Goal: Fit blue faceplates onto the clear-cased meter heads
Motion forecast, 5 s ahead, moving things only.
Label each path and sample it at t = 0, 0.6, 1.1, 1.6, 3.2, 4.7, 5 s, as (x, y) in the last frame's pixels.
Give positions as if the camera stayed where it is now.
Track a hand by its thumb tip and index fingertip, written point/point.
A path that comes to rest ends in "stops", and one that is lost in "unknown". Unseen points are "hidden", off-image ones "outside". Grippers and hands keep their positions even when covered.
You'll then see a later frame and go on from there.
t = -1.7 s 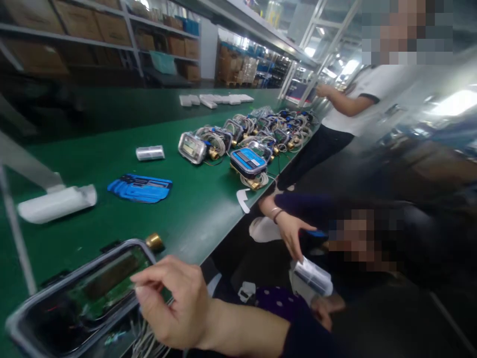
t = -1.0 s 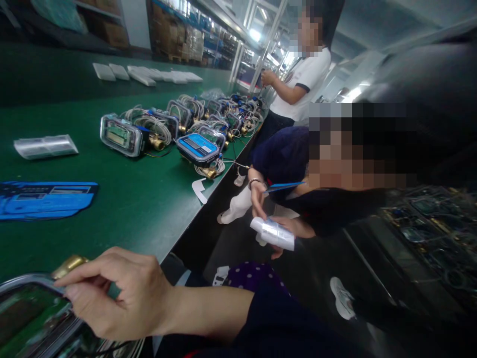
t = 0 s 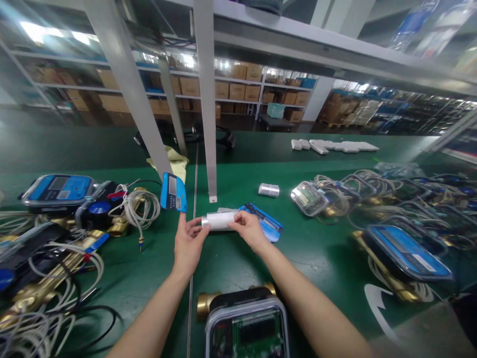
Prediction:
blue faceplate: (174, 192) (195, 204) (187, 202) (230, 198) (247, 242) (234, 243) (232, 243)
large white label roll: (221, 221) (227, 243) (228, 239) (230, 232) hidden hidden hidden
small silver label roll: (268, 190) (268, 190) (268, 190) (267, 191) (337, 340) (295, 356) (291, 353)
left hand: (211, 223)/(187, 207) (223, 245)/(204, 219) (223, 238)/(204, 218) (224, 237)/(224, 211) outside/(279, 265) outside/(246, 269) outside/(245, 272)
right hand: (227, 223)/(233, 223) (239, 246)/(240, 228) (258, 226)/(256, 218) (265, 192)/(271, 180) outside outside outside

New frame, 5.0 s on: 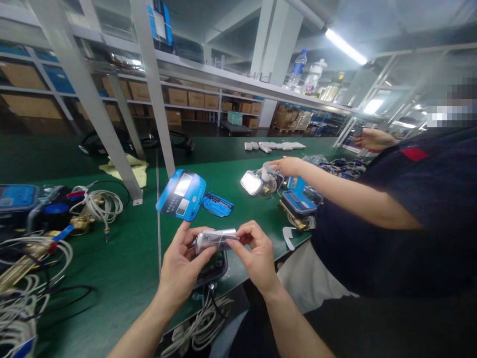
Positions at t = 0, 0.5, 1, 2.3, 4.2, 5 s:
blue faceplate: (182, 195) (182, 197) (178, 174) (189, 193) (264, 205) (223, 238)
small silver label roll: (216, 239) (216, 237) (202, 213) hidden (185, 227) (185, 227)
small silver barcode sticker: hidden hidden (229, 225) (219, 239) (208, 263) (206, 244)
left hand: (215, 244)/(194, 216) (215, 242)/(195, 220) (204, 217)/(185, 196) (207, 243)/(191, 221) (196, 255)/(170, 218) (170, 236)/(172, 215)
right hand: (230, 238)/(235, 240) (236, 234)/(229, 227) (236, 226)/(235, 229) (227, 234)/(227, 238) (282, 217)/(283, 220) (248, 229)/(248, 233)

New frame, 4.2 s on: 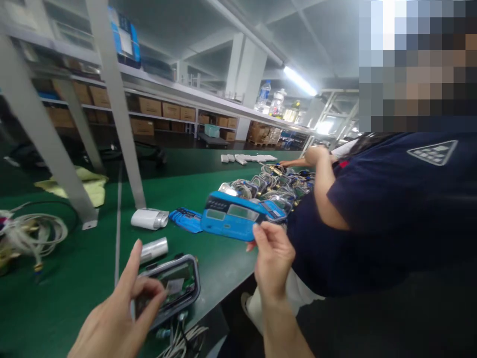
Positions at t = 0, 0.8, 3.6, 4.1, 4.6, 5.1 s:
blue faceplate: (233, 217) (191, 255) (221, 243) (200, 257) (191, 263) (197, 264)
small silver barcode sticker: (175, 286) (172, 264) hidden (181, 267) (173, 272) (180, 274)
left hand: (160, 279)/(130, 240) (126, 261)/(132, 236) unknown
right hand: (249, 227)/(251, 229) (218, 242)/(218, 246) (247, 240)/(247, 244) (226, 245)/(228, 249) (220, 248)/(221, 253) (224, 249)/(225, 253)

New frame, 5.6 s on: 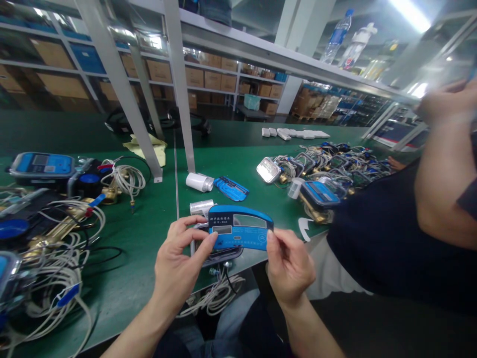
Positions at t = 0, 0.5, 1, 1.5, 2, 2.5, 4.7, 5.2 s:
left hand: (215, 232)/(212, 242) (192, 232)/(197, 210) (189, 224)/(199, 209) (186, 225)/(197, 210) (187, 224)/(198, 210) (190, 226)/(198, 210) unknown
right hand: (270, 232)/(269, 231) (278, 222)/(278, 226) (270, 223)/(271, 228) stops

